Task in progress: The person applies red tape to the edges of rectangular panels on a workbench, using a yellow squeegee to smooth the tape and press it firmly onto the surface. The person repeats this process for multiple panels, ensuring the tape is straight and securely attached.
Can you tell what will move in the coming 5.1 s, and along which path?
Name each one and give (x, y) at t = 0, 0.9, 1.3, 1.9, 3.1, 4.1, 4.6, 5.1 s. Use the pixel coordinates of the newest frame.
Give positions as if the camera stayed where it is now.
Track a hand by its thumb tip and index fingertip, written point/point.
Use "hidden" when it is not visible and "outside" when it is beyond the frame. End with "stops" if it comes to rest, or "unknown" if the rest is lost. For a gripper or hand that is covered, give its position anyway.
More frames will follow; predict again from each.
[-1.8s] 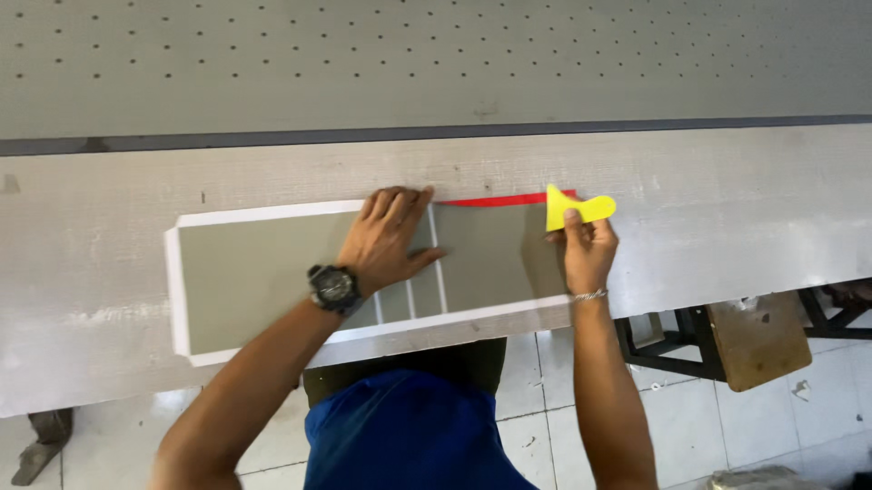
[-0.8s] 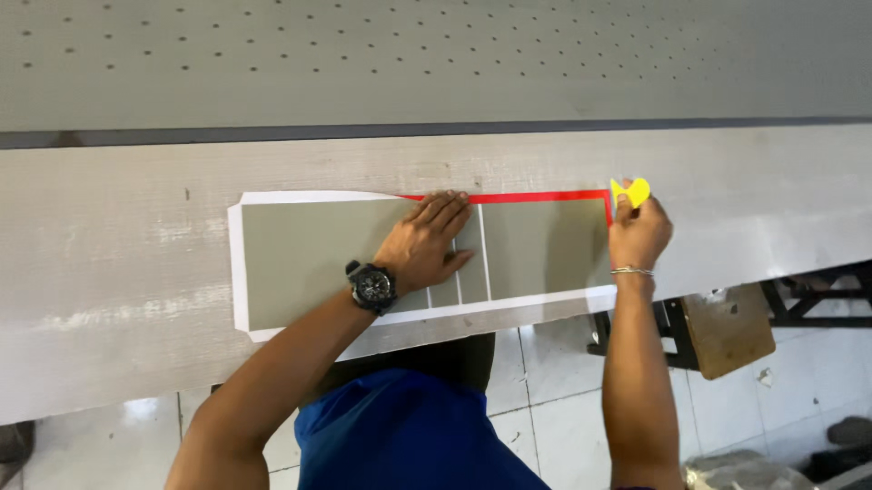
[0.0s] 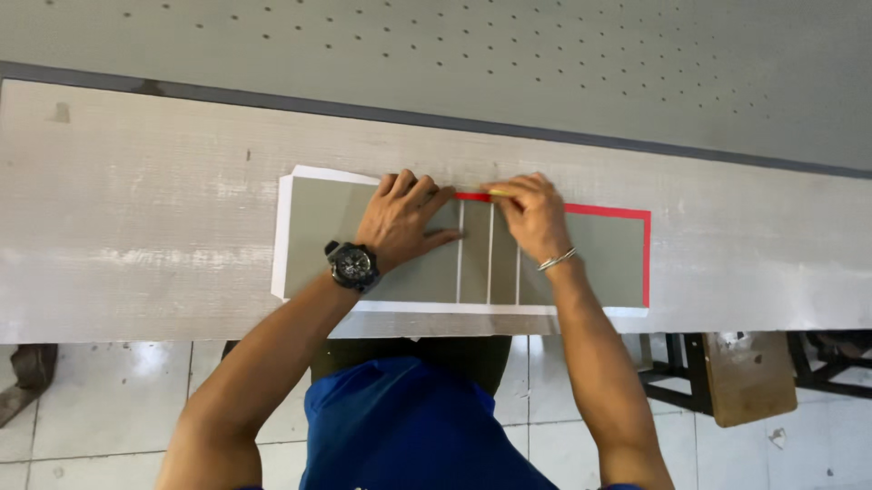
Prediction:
yellow squeegee: (501, 192) (510, 198) (529, 213) (460, 231) (381, 237) (563, 174) (715, 238) (748, 298)
grey panel with red cover and edges: (461, 250) (459, 254) (460, 256) (516, 257) (511, 258) (525, 234) (523, 229) (495, 240)
left hand: (461, 237)/(452, 192) (442, 244)/(440, 206) (380, 231)/(363, 173) (439, 226)/(424, 193) (384, 275)/(379, 252) (410, 226)/(388, 179) (552, 243)/(547, 168) (512, 172)/(508, 183)
right hand: (490, 195)/(483, 190) (509, 215)/(506, 208) (526, 215)/(523, 217) (472, 237)/(450, 230) (392, 240)/(369, 233) (558, 180)/(564, 178) (717, 239)/(719, 249) (746, 296)/(734, 304)

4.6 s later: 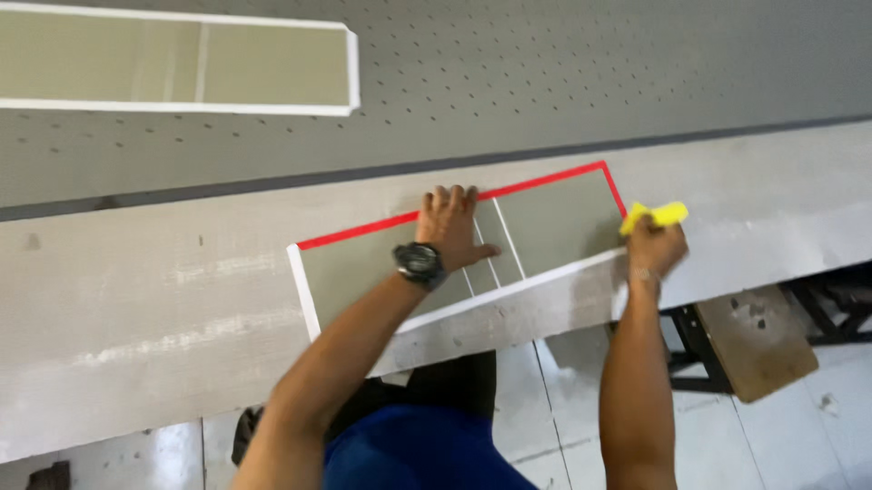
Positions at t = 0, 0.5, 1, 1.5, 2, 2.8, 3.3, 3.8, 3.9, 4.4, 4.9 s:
yellow squeegee: (651, 216) (692, 263) (601, 209) (465, 237) (574, 283) (557, 281) (549, 277) (492, 265) (468, 282) (504, 196) (562, 315)
grey panel with red cover and edges: (466, 250) (421, 265) (332, 304) (339, 306) (332, 324) (342, 312) (341, 312) (336, 312) (337, 313) (343, 316) (336, 321)
left hand: (495, 257)/(473, 191) (416, 203)/(420, 213) (355, 367)/(368, 381) (392, 320)/(385, 274) (427, 287)/(420, 266) (509, 260)/(516, 225) (501, 237)/(511, 231) (492, 234)/(501, 238) (490, 232)/(495, 237) (471, 194)/(487, 189) (486, 213)/(492, 216)
right hand: (653, 217)/(659, 225) (689, 262)/(682, 273) (594, 211)/(602, 195) (461, 240)/(463, 233) (572, 286)/(577, 276) (555, 283)/(563, 278) (541, 280)/(550, 282) (499, 274)/(497, 266) (474, 287)/(467, 274) (497, 201)/(499, 197) (547, 321)/(548, 316)

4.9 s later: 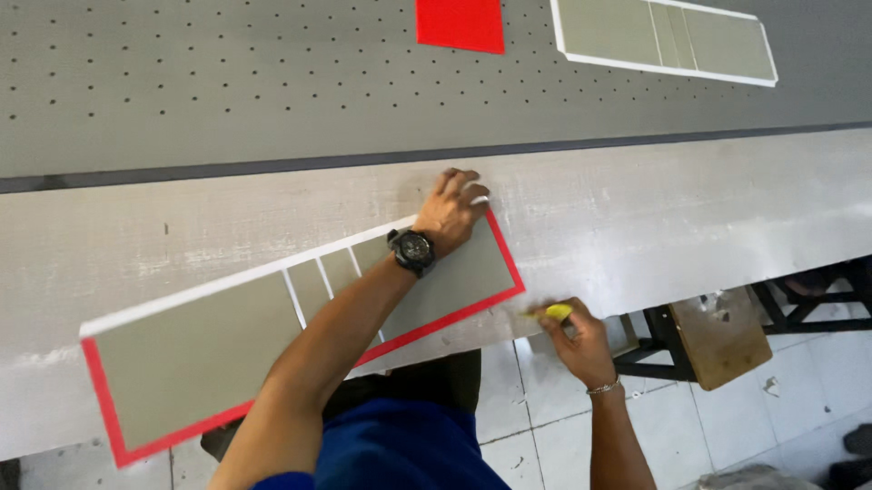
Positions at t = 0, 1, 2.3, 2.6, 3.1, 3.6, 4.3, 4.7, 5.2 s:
yellow squeegee: (550, 313) (524, 221) (583, 184) (621, 183) (570, 199) (506, 243) (481, 270) (448, 274) (605, 267)
grey panel with red cover and edges: (316, 312) (319, 318) (323, 311) (337, 291) (336, 291) (337, 291) (334, 295) (333, 290) (340, 299)
left hand: (479, 205)/(484, 207) (435, 282)/(410, 241) (437, 281)/(412, 244) (449, 264)/(433, 224) (446, 264)/(431, 230) (450, 266)/(433, 239) (429, 294)/(423, 252) stops
right hand: (535, 318)/(537, 313) (515, 233)/(523, 226) (574, 192)/(578, 181) (613, 178)/(613, 197) (564, 201)/(572, 195) (505, 250)/(506, 243) (487, 279)/(469, 275) (455, 284)/(442, 276) (604, 262)/(629, 265)

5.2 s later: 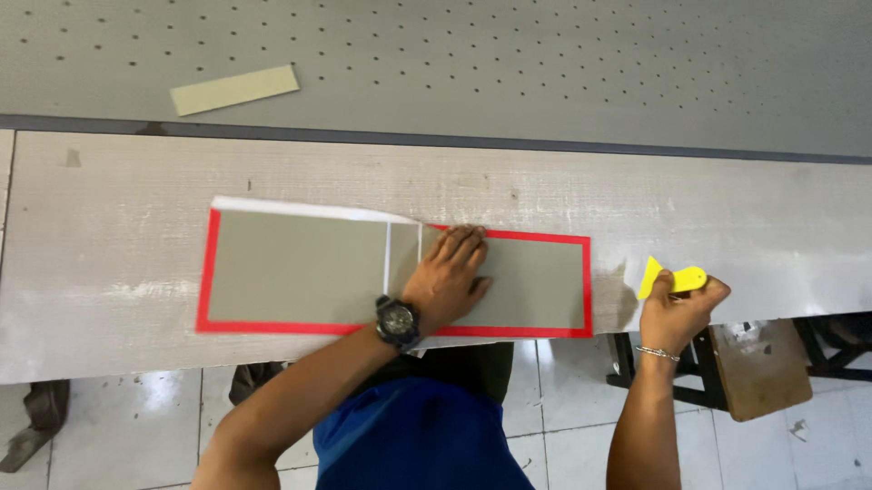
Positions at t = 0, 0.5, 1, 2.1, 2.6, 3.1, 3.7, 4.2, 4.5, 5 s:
yellow squeegee: (669, 280) (556, 276) (553, 276) (502, 259) (475, 252) (484, 232) (573, 247) (543, 196) (522, 209) (515, 250)
grey panel with red cover and edges: (398, 278) (417, 291) (417, 291) (417, 291) (417, 291) (417, 291) (416, 273) (444, 263) stops
narrow cardboard strip: (234, 90) (316, 97) (267, 123) hidden hidden hidden hidden hidden hidden hidden
left hand: (490, 279)/(486, 241) (370, 129)/(369, 101) (256, 163)/(232, 139) outside unknown
right hand: (668, 275)/(696, 281) (550, 273)/(562, 269) (549, 275)/(563, 274) (499, 239)/(518, 236) (472, 245)/(484, 244) (484, 228)/(500, 226) (572, 240)/(581, 233) (539, 192)/(547, 183) (517, 215)/(513, 203) (530, 259)/(504, 250)

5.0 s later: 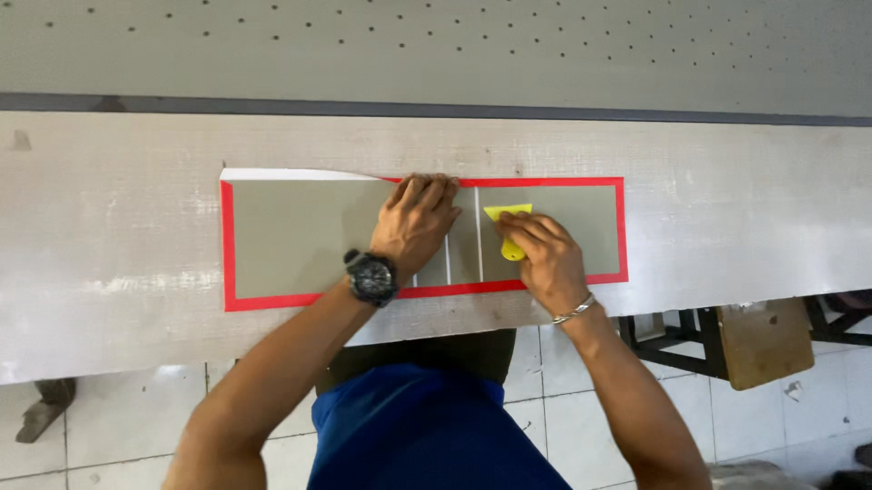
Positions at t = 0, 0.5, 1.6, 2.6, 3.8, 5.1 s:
yellow squeegee: (510, 227) (482, 232) (560, 172) (605, 191) (410, 232) (744, 228)
grey panel with red cover and edges: (429, 237) (429, 239) (483, 250) (492, 257) (487, 277) (533, 258)
left hand: (458, 211)/(455, 185) (449, 231)/(445, 193) (444, 229)/(424, 183) (453, 252)/(447, 201) (364, 216)/(365, 196) (335, 222)/(356, 204)
right hand: (526, 237)/(498, 228) (501, 231)/(481, 224) (558, 176)/(578, 167) (598, 202)/(595, 194) (423, 234)/(403, 232) (736, 223)/(743, 234)

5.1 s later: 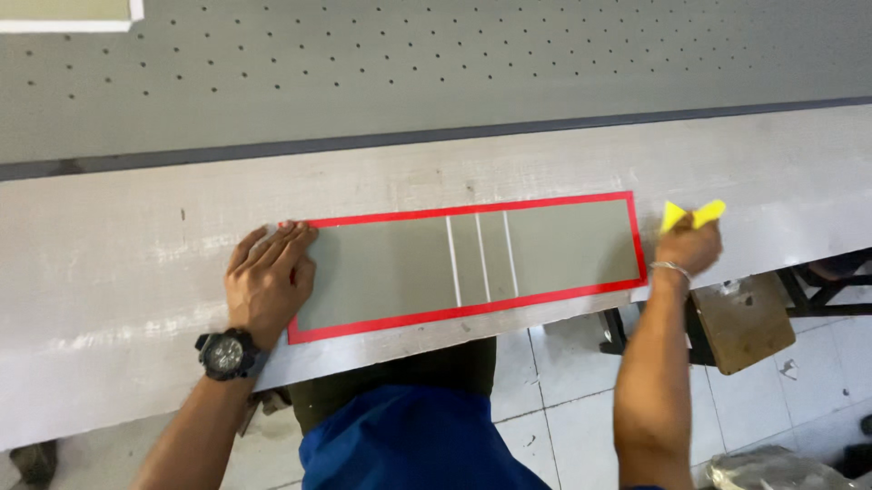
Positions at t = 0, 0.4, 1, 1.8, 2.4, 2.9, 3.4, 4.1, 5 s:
yellow squeegee: (692, 215) (654, 213) (573, 152) (453, 61) outside (375, 64) (435, 220) (630, 339) (582, 277)
grey panel with red cover and edges: (466, 261) (421, 272) (382, 73) outside outside outside outside outside hidden
grey panel with white edges: (48, 12) (48, 12) (48, 12) (48, 12) outside outside (350, 154) (347, 265) (363, 255)
left hand: (296, 252)/(314, 233) (291, 237)/(307, 208) (163, 211)/(157, 189) (180, 203)/(173, 185) (176, 203)/(170, 186) (173, 202)/(167, 189) (284, 171)/(283, 150) (313, 286)/(313, 283) (510, 220)/(526, 191)
right hand: (684, 211)/(693, 221) (649, 208)/(651, 211) unknown

